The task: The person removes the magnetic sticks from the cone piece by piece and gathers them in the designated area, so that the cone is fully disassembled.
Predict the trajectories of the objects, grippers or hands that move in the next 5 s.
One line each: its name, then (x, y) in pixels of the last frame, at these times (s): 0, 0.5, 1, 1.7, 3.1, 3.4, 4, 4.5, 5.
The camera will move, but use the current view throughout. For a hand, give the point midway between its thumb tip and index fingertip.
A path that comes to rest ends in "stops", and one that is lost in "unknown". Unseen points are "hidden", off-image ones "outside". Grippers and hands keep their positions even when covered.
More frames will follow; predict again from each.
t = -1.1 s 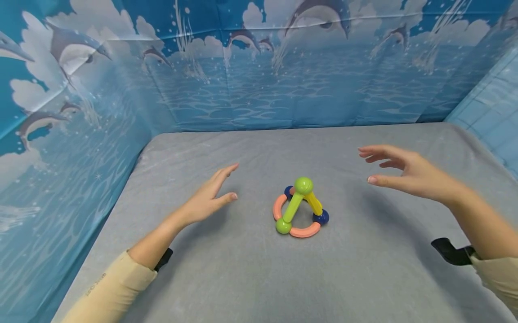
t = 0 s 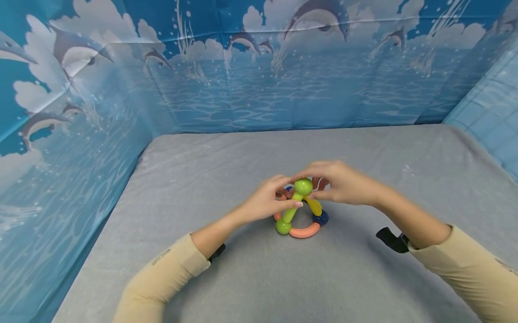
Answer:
green magnetic ball: (303, 187) (304, 189) (307, 186) (314, 181) (337, 151) (332, 153) (328, 157) stops
right hand: (309, 191) (307, 195) (310, 193) (318, 185) (340, 153) (337, 155) (332, 159) (332, 159) (338, 155)

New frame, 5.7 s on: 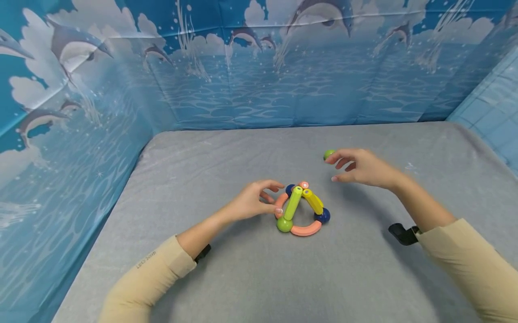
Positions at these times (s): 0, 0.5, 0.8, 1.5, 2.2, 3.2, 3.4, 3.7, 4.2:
straight yellow magnetic stick: (313, 201) (313, 201) (313, 201) (316, 201) (324, 192) (349, 162) (349, 159) stops
right hand: (336, 172) (326, 205) (323, 208) (326, 213) (330, 202) (353, 174) (353, 171) (355, 167) (356, 166)

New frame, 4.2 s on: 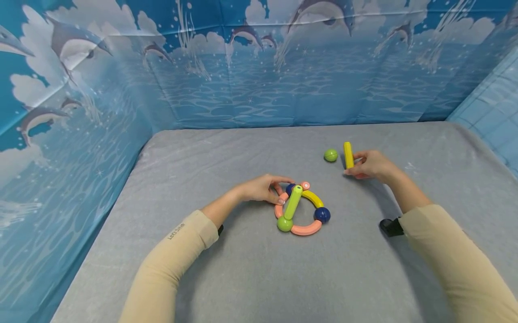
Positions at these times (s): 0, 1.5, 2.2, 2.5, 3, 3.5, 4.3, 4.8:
straight pink magnetic stick: (304, 186) (304, 186) (304, 186) (304, 186) (304, 186) (304, 187) (296, 170) (294, 167)
left hand: (297, 193) (297, 193) (289, 203) (292, 212) (293, 214) (295, 190) (301, 188) (301, 187)
right hand: (356, 165) (352, 164) (355, 171) (341, 186) (321, 193) (306, 190) (301, 178) (299, 176)

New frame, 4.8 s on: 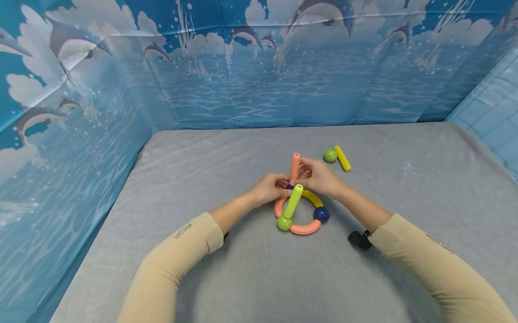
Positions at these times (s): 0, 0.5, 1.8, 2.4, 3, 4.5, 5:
straight pink magnetic stick: (295, 168) (292, 168) (337, 150) (358, 150) (356, 151) (349, 156) (349, 156)
left hand: (301, 187) (301, 189) (302, 189) (301, 189) (302, 188) (292, 190) (290, 210)
right hand: (299, 176) (297, 178) (342, 156) (364, 155) (364, 156) (362, 158) (343, 167)

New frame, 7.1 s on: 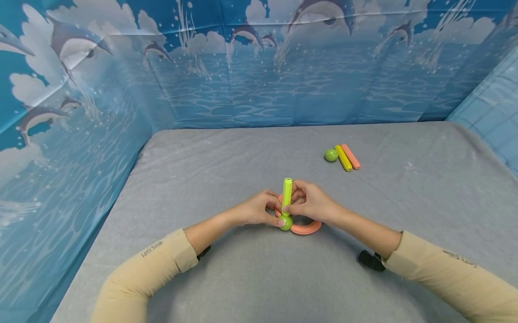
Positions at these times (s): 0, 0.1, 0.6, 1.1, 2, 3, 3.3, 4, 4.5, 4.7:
straight lime-green magnetic stick: (287, 196) (286, 196) (280, 199) (290, 186) (328, 164) (365, 153) (366, 153) (363, 156) stops
right hand: (292, 205) (292, 205) (288, 208) (298, 194) (336, 167) (373, 156) stops

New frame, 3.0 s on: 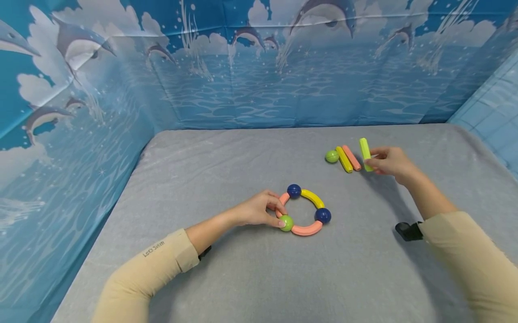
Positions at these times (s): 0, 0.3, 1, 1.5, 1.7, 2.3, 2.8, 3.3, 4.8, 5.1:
left hand: (292, 222) (293, 221) (292, 221) (292, 221) (292, 220) (292, 199) (294, 198) (295, 201) (290, 203) (276, 202)
right hand: (374, 157) (374, 156) (372, 159) (371, 160) (372, 159) (355, 161) (313, 186) (297, 193) (311, 187) (320, 187)

